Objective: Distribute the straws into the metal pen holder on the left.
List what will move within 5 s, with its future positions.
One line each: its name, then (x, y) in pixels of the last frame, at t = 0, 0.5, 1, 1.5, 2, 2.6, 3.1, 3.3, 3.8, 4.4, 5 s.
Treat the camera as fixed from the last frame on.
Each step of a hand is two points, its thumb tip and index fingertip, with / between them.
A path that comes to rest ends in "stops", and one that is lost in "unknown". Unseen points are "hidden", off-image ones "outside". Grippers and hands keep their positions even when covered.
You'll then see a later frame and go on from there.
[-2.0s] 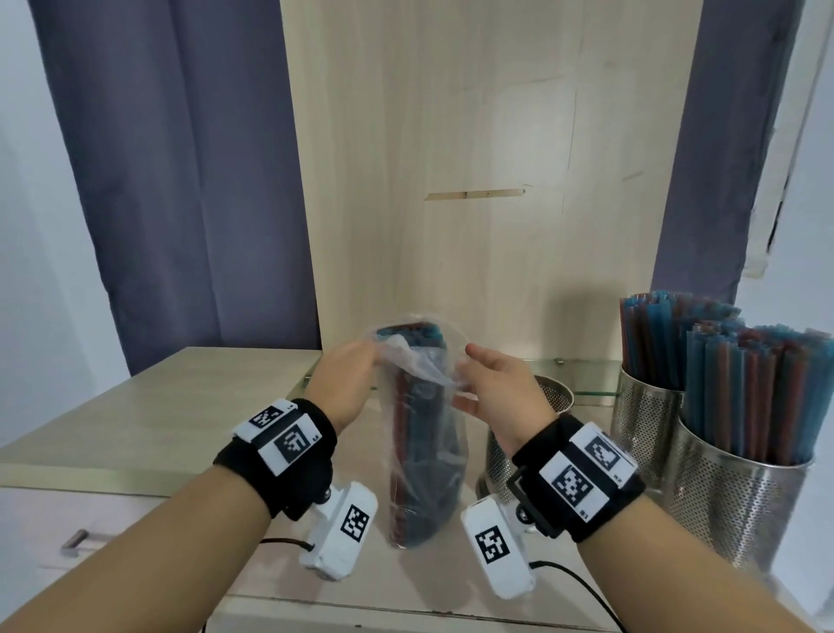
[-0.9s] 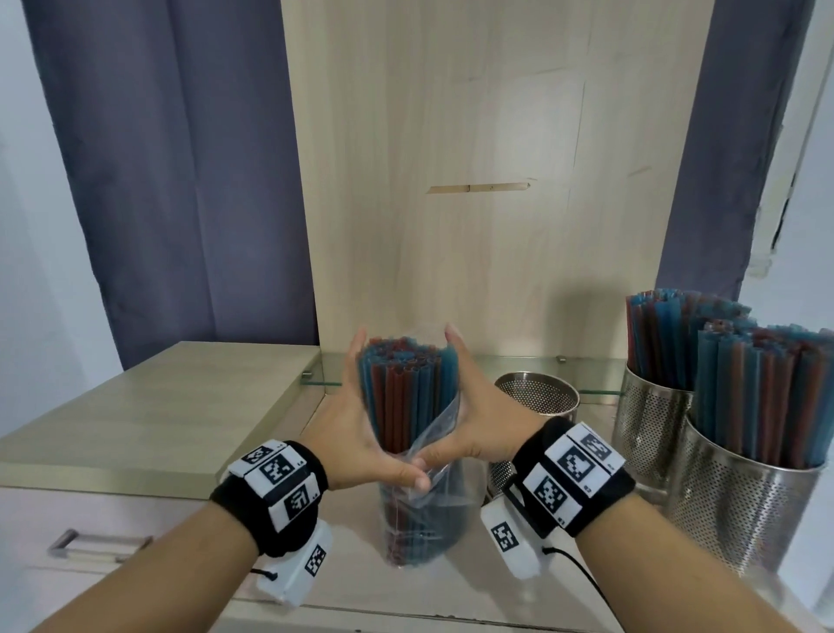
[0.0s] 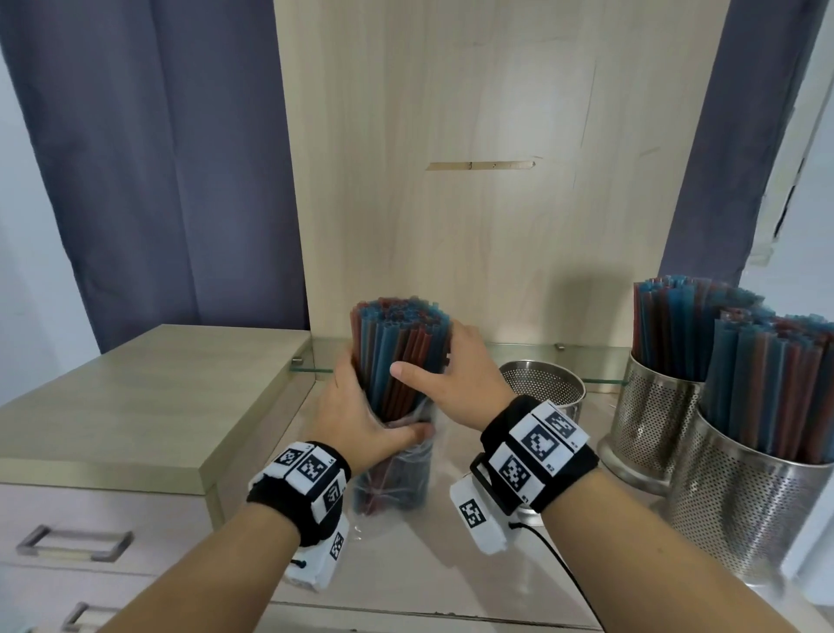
perforated metal pen holder: (536, 420) (536, 420) (502, 444) (499, 449) (499, 449) (499, 449) (499, 449) (499, 449) (499, 449) (499, 440) (518, 430)
bunch of red and blue straws: hidden hidden hidden hidden (405, 381) (419, 334) (532, 233) (553, 267) (509, 375) (494, 369) (494, 369)
left hand: (435, 431)/(371, 347) (434, 425)/(367, 349) (429, 420)/(368, 352) (429, 420)/(362, 339) (429, 418)/(352, 341) (427, 416)/(351, 343) (424, 413)/(351, 345) (424, 413)/(355, 344) (422, 412)/(354, 339) (422, 413)/(352, 343) (426, 418)/(357, 343)
right hand: (381, 361)/(412, 323) (399, 373)/(423, 308) (470, 384)/(501, 335) (399, 346)/(424, 328) (406, 345)/(411, 345) (434, 274)/(427, 287) (569, 133)/(568, 134) (567, 181)/(564, 181) (500, 322)/(502, 328) (488, 411)/(521, 361) (396, 366)/(447, 326)

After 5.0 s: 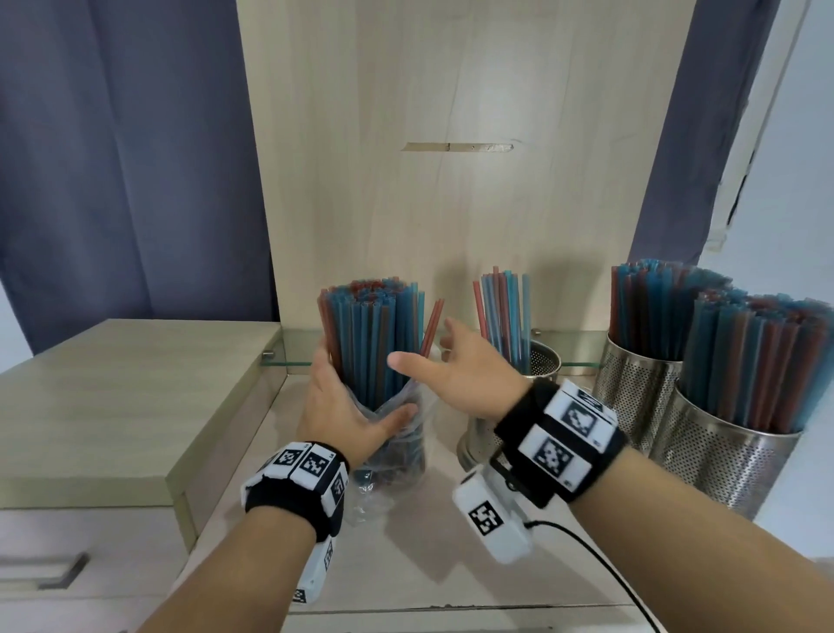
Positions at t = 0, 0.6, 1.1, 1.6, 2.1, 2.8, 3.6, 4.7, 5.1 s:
clear plastic pack of straws: (380, 386) (373, 388) (374, 391) (373, 393) (375, 392) (380, 393) (385, 391) (406, 376) (413, 378)
bunch of red and blue straws: hidden hidden (414, 354) (437, 300) (532, 213) (514, 329) hidden hidden hidden
left hand: (414, 409)/(337, 334) (417, 416)/(336, 334) (418, 413)/(338, 333) (417, 415)/(337, 332) (413, 412)/(332, 336) (412, 413)/(337, 330) (410, 411)/(333, 335) (398, 329)/(332, 340) (379, 319)/(345, 347)
right hand: (384, 356)/(431, 313) (382, 339)/(394, 318) (398, 312)/(401, 308) (444, 219)/(448, 220) (558, 124)/(558, 121) (496, 286)/(494, 292) (489, 395)/(549, 329) (479, 395)/(525, 333) (478, 395)/(522, 334)

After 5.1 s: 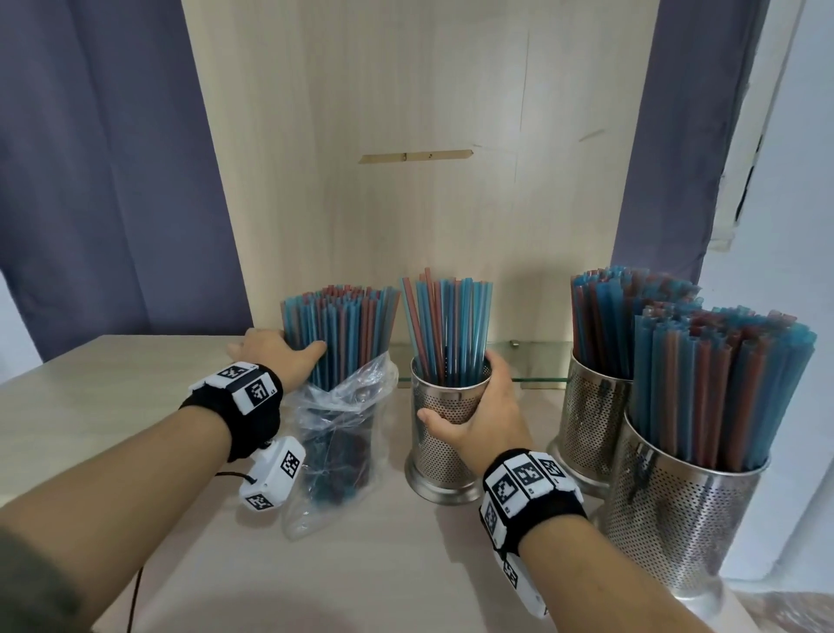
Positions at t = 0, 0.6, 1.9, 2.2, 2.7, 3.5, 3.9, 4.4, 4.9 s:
bunch of red and blue straws: hidden (287, 311) (354, 305) (384, 230) (426, 327) hidden hidden hidden hidden
left hand: (330, 335)/(299, 364) (290, 244)/(286, 258) (367, 215)/(353, 244) (370, 134)/(371, 159) (445, 254)/(409, 265) (494, 319)/(411, 258) (478, 318)/(406, 271) (358, 320)/(291, 308) (356, 336)/(325, 348)

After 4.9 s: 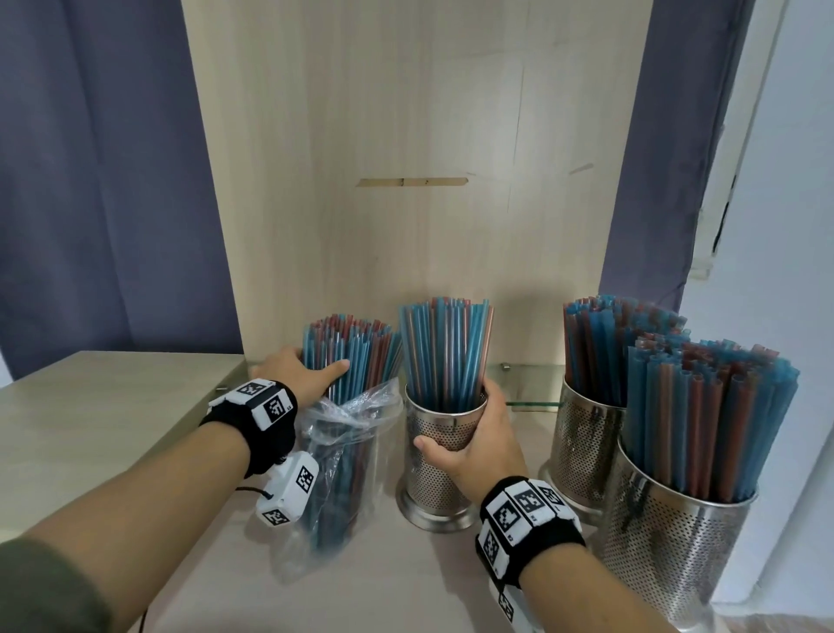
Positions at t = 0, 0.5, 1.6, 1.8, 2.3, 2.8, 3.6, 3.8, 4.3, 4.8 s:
bunch of red and blue straws: hidden hidden (224, 248) (258, 239) (360, 286) (416, 350) hidden hidden hidden hidden
left hand: (349, 358)/(316, 369) (323, 350)/(306, 376) (180, 162)/(181, 183) (221, 151)/(219, 170) (324, 201)/(333, 225) (423, 290)/(412, 307) (451, 331)/(419, 287) (433, 312)/(393, 273) (329, 352)/(279, 342) (351, 361)/(319, 382)

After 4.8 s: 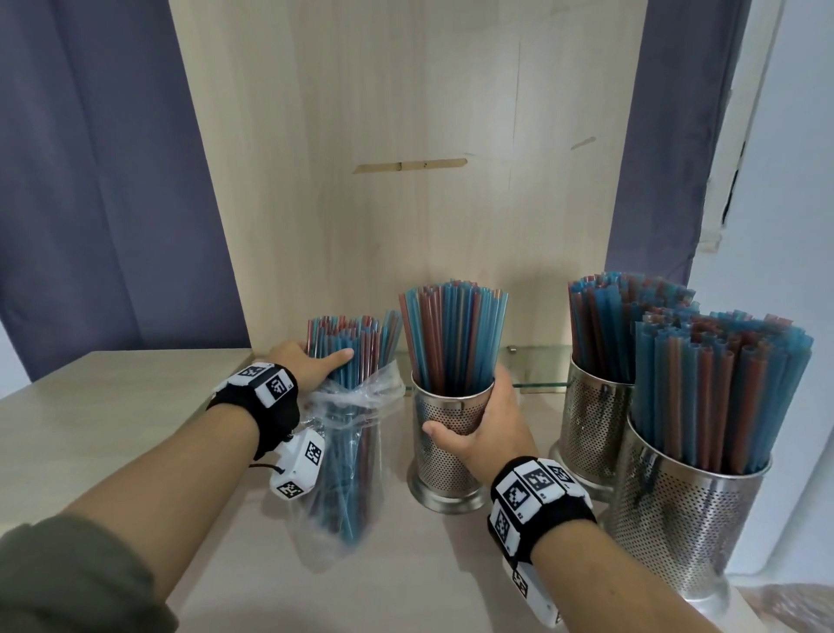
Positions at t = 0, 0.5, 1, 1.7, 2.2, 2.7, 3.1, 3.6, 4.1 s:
bunch of red and blue straws: hidden hidden (312, 365) (297, 304) (262, 226) (296, 193) (355, 229) (432, 337) hidden
left hand: (357, 350)/(326, 372) (337, 346)/(321, 359) (336, 323)/(318, 324) (294, 207)/(282, 220) (233, 122)/(220, 130) (256, 50)/(245, 80) (324, 111)/(313, 136) (447, 258)/(433, 270) (425, 282)/(384, 257)

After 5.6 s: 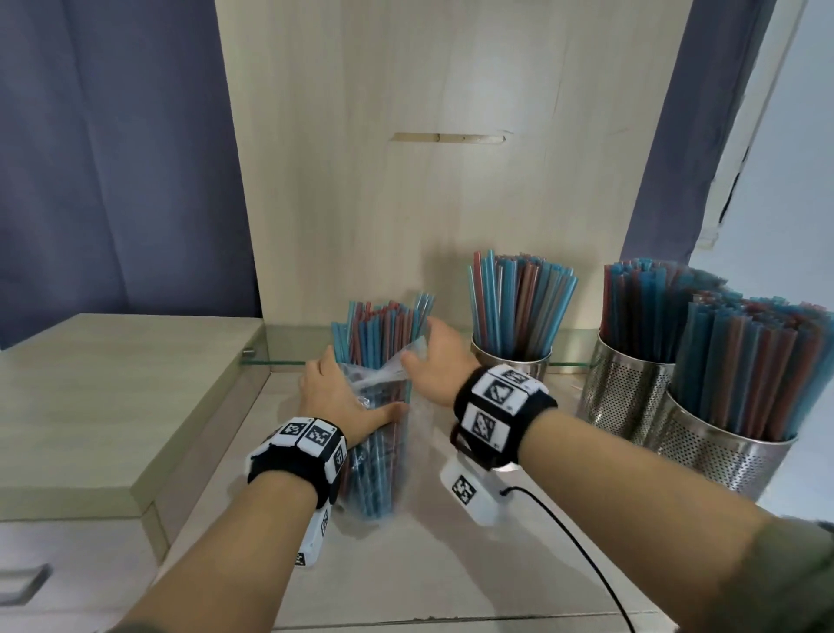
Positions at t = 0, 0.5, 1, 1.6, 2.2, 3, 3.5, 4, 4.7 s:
clear plastic pack of straws: (377, 409) (370, 383) (376, 383) (375, 383) (370, 383) (374, 389) stops
bunch of red and blue straws: hidden hidden (406, 347) (415, 322) (458, 257) (619, 178) (559, 247) (548, 298) (526, 322)
left hand: (405, 405)/(326, 348) (396, 384)/(319, 322) (403, 390)/(324, 331) (402, 391)/(325, 335) (402, 389)/(326, 337) (395, 395)/(336, 361) stops
right hand: (406, 347)/(419, 327) (376, 317)/(394, 297) (383, 309)/(389, 308) (411, 263)/(410, 280) (491, 182)/(486, 188) (652, 97)/(652, 86) (562, 174)/(567, 165) (552, 229)/(554, 243) (510, 272)/(520, 267)

